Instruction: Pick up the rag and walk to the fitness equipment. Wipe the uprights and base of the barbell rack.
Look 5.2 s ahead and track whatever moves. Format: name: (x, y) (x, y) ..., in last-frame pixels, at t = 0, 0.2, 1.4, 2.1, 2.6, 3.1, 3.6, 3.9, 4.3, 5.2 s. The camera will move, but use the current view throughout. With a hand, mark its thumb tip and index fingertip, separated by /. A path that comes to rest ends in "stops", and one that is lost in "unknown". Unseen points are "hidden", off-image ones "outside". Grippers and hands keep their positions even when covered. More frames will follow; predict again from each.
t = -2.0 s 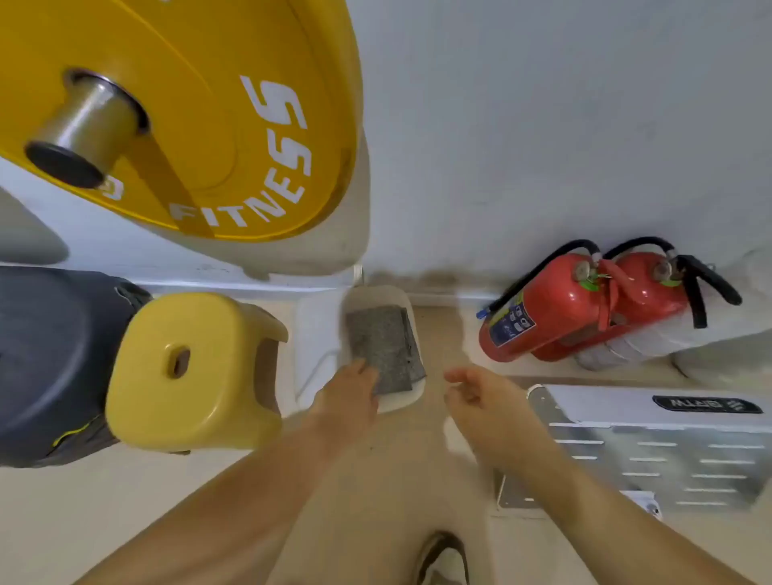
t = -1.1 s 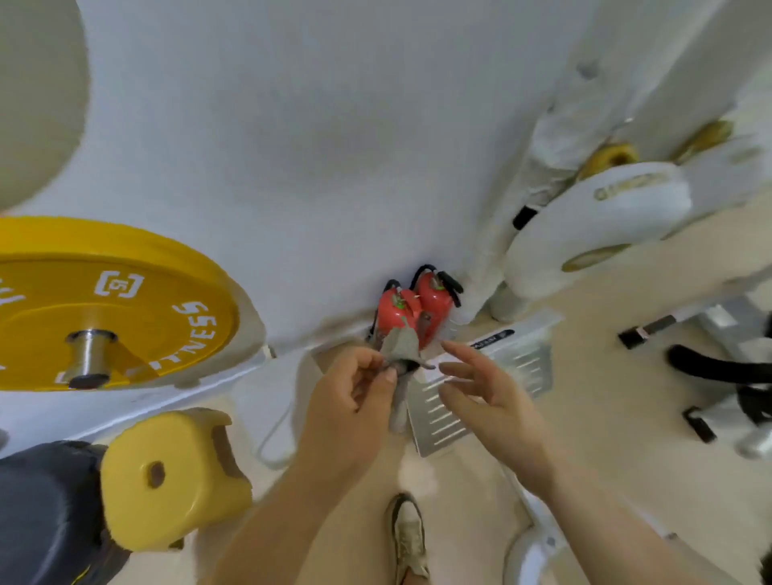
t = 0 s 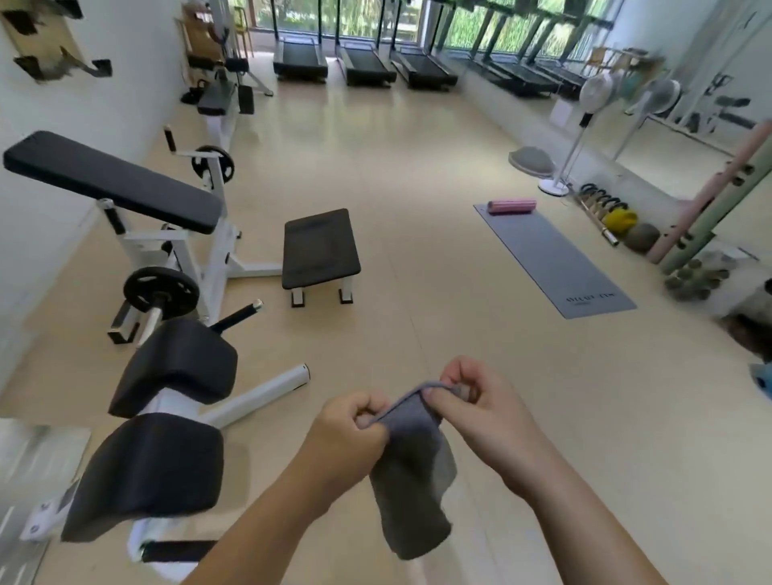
gray rag: (411, 470) (463, 394) (394, 125) (378, 76) (324, 71) (265, 87) (222, 114) (188, 116) (197, 149) (187, 155)
left hand: (383, 432)/(388, 434) (416, 380)/(422, 386) (383, 115)/(384, 117) (378, 77)/(373, 74) (320, 64)/(319, 70) (256, 81)/(257, 83) (213, 111)/(219, 114) (192, 115)/(196, 115) (200, 141)/(200, 153) (193, 150)/(185, 153)
right hand: (428, 396)/(448, 402) (481, 318)/(493, 332) (399, 123)/(395, 121) (381, 70)/(378, 70) (320, 61)/(319, 62) (253, 71)/(252, 72) (217, 106)/(216, 108) (199, 123)/(197, 125) (203, 149)/(194, 150) (206, 154)/(200, 156)

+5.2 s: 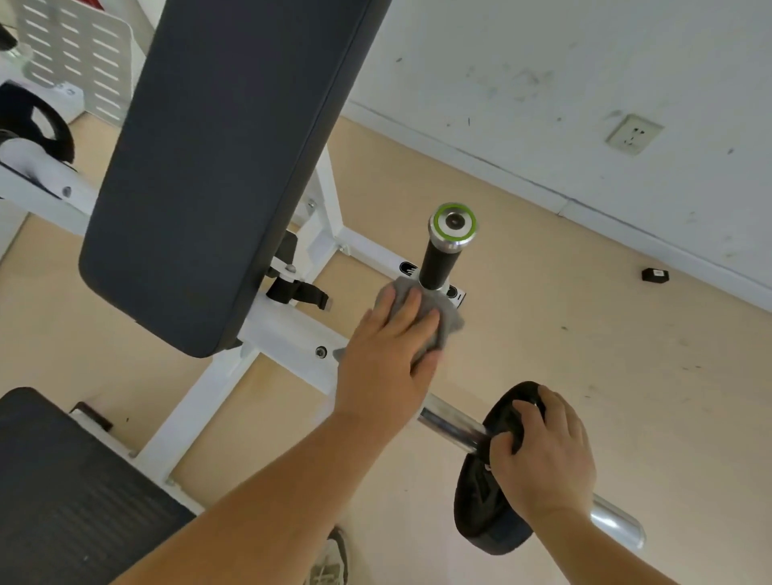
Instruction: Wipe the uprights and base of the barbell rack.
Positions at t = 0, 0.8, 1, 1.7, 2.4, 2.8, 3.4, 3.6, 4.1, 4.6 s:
gray rag: (416, 320) (365, 390) (376, 373) (405, 338) (417, 411) (421, 411) (421, 404) (424, 390) (423, 390) (379, 476)
left hand: (432, 352)/(432, 320) (392, 431)/(389, 376) (395, 418)/(401, 364) (420, 375)/(442, 320) (427, 438)/(440, 398) (437, 441)/(442, 405) (442, 436)/(442, 401) (456, 399)/(444, 399) (457, 399)/(438, 407) (362, 464)/(377, 476)
right hand: (506, 434)/(518, 409) (508, 440)/(514, 416) (507, 441)/(515, 417) (508, 430)/(516, 403) (519, 439)/(535, 409) (520, 443)/(537, 411) (514, 446)/(535, 418) (512, 452)/(535, 421) (509, 458)/(533, 426) (504, 464)/(524, 437)

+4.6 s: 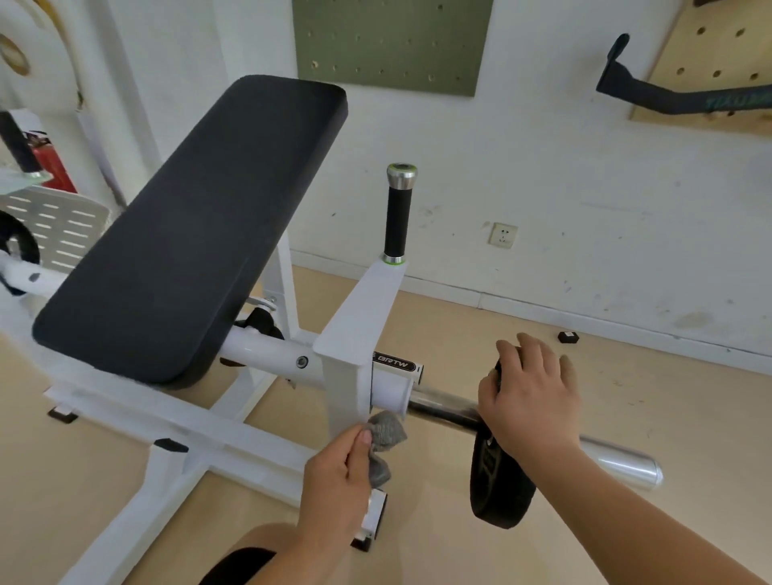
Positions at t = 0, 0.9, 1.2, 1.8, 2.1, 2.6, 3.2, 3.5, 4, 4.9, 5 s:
gray rag: (382, 444) (295, 354) (285, 342) (297, 362) (290, 358) (296, 348) (301, 354) (297, 342) (305, 340) (325, 414) (325, 390)
left hand: (361, 437)/(380, 443) (329, 367)/(339, 354) (319, 350)/(325, 352) (312, 389)/(324, 360) (316, 386)/(316, 353) (334, 366)/(348, 365) (320, 377)/(331, 361) (329, 346)/(322, 364) (323, 333)/(313, 356) (326, 416)/(326, 392) (323, 391)/(311, 358)
right hand: (496, 381)/(504, 359) (335, 313)/(321, 311) (331, 314)/(319, 312) (310, 309)/(319, 292) (317, 309)/(316, 302) (332, 293)/(353, 293) (340, 294)/(351, 304) (341, 295)/(350, 306) (345, 300)/(351, 310) (328, 308)/(354, 300) (329, 308)/(351, 298)

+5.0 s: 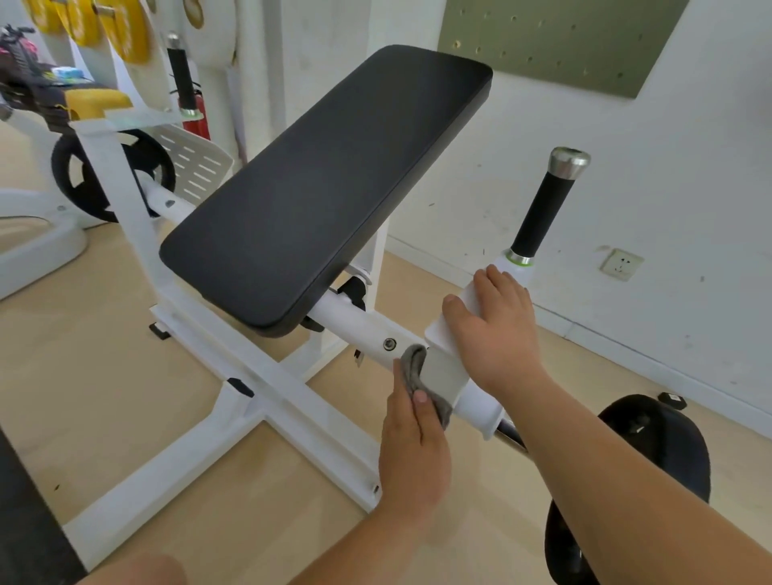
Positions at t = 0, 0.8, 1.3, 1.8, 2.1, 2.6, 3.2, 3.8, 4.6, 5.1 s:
gray rag: (422, 384) (440, 381) (433, 391) (419, 413) (440, 374) (424, 400) (414, 425) (412, 421) (439, 510) (442, 423)
left hand: (420, 383)/(415, 345) (463, 391)/(424, 337) (452, 395)/(409, 350) (428, 415)/(416, 377) (443, 366)/(433, 324) (431, 398)/(419, 360) (435, 421)/(405, 381) (420, 418)/(415, 387) (434, 463)/(460, 461) (409, 431)/(424, 401)
right hand: (453, 295)/(469, 290) (455, 294)/(478, 266) (453, 295)/(461, 289) (453, 297)/(474, 307) (457, 294)/(468, 276) (474, 320)/(465, 298) (478, 324)/(471, 297) (479, 324)/(469, 299) (459, 471)/(443, 449) (436, 436)/(454, 404)

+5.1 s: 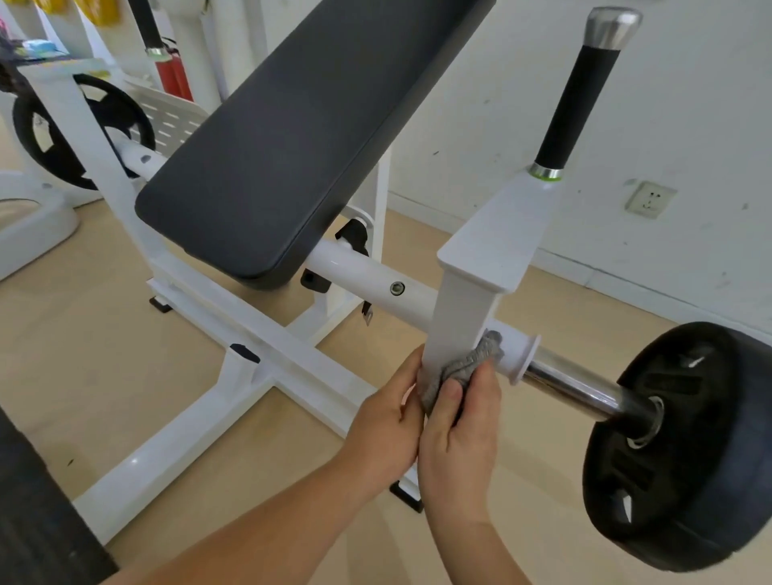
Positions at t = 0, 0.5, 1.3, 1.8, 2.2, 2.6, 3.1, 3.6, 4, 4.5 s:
gray rag: (461, 368) (455, 382) (452, 374) (430, 418) (433, 433) (428, 458) (424, 466) (429, 466) (412, 503) (351, 446)
left hand: (424, 380)/(439, 346) (402, 380)/(405, 354) (410, 386)/(411, 365) (392, 419)/(404, 397) (389, 439)/(399, 434) (374, 461)/(384, 455) (371, 493)/(383, 470) (375, 498)/(389, 478) (380, 502)/(388, 486) (354, 429)/(354, 425)
right hand: (456, 382)/(474, 347) (451, 382)/(491, 334) (444, 387)/(487, 345) (429, 418)/(463, 389) (427, 435)/(459, 404) (421, 462)/(439, 433) (422, 470)/(436, 438) (427, 471)/(432, 431) (417, 524)/(404, 495) (428, 471)/(432, 465)

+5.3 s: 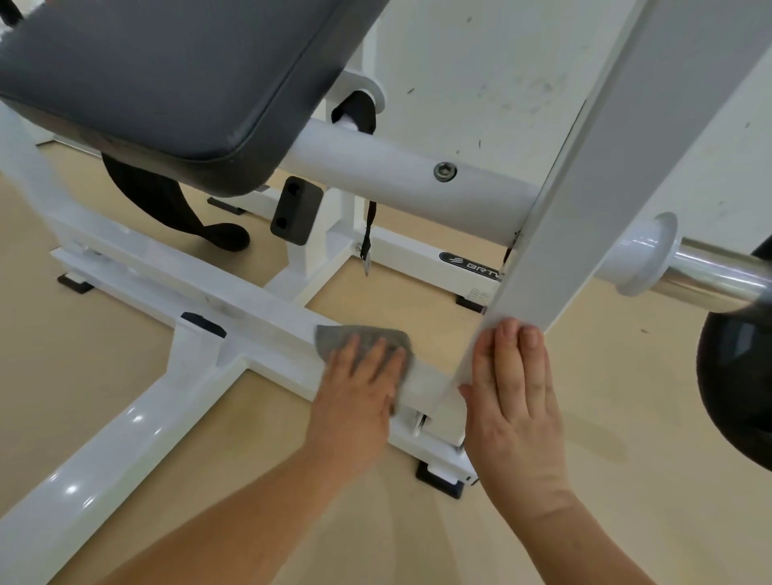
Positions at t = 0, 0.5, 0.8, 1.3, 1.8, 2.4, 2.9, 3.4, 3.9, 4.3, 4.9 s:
gray rag: (364, 352) (329, 335) (376, 352) (251, 301) (223, 290) (218, 293) (213, 291) (249, 309) (254, 317) (261, 320) (353, 372)
left hand: (388, 395)/(398, 352) (354, 373)/(361, 335) (399, 402)/(418, 363) (259, 325)/(276, 295) (241, 304)/(252, 277) (250, 306)/(250, 276) (247, 296)/(237, 271) (271, 307)/(229, 295) (277, 319)/(233, 305) (284, 318)/(237, 305) (370, 362)/(317, 356)
right hand: (492, 386)/(505, 325) (482, 389)/(480, 331) (434, 411)/(410, 344) (317, 363)/(327, 319) (307, 375)/(326, 356) (303, 381)/(323, 359) (306, 362)/(304, 311) (335, 357)/(303, 316) (353, 363)/(305, 323) (367, 372)/(358, 335) (487, 529)/(458, 493)

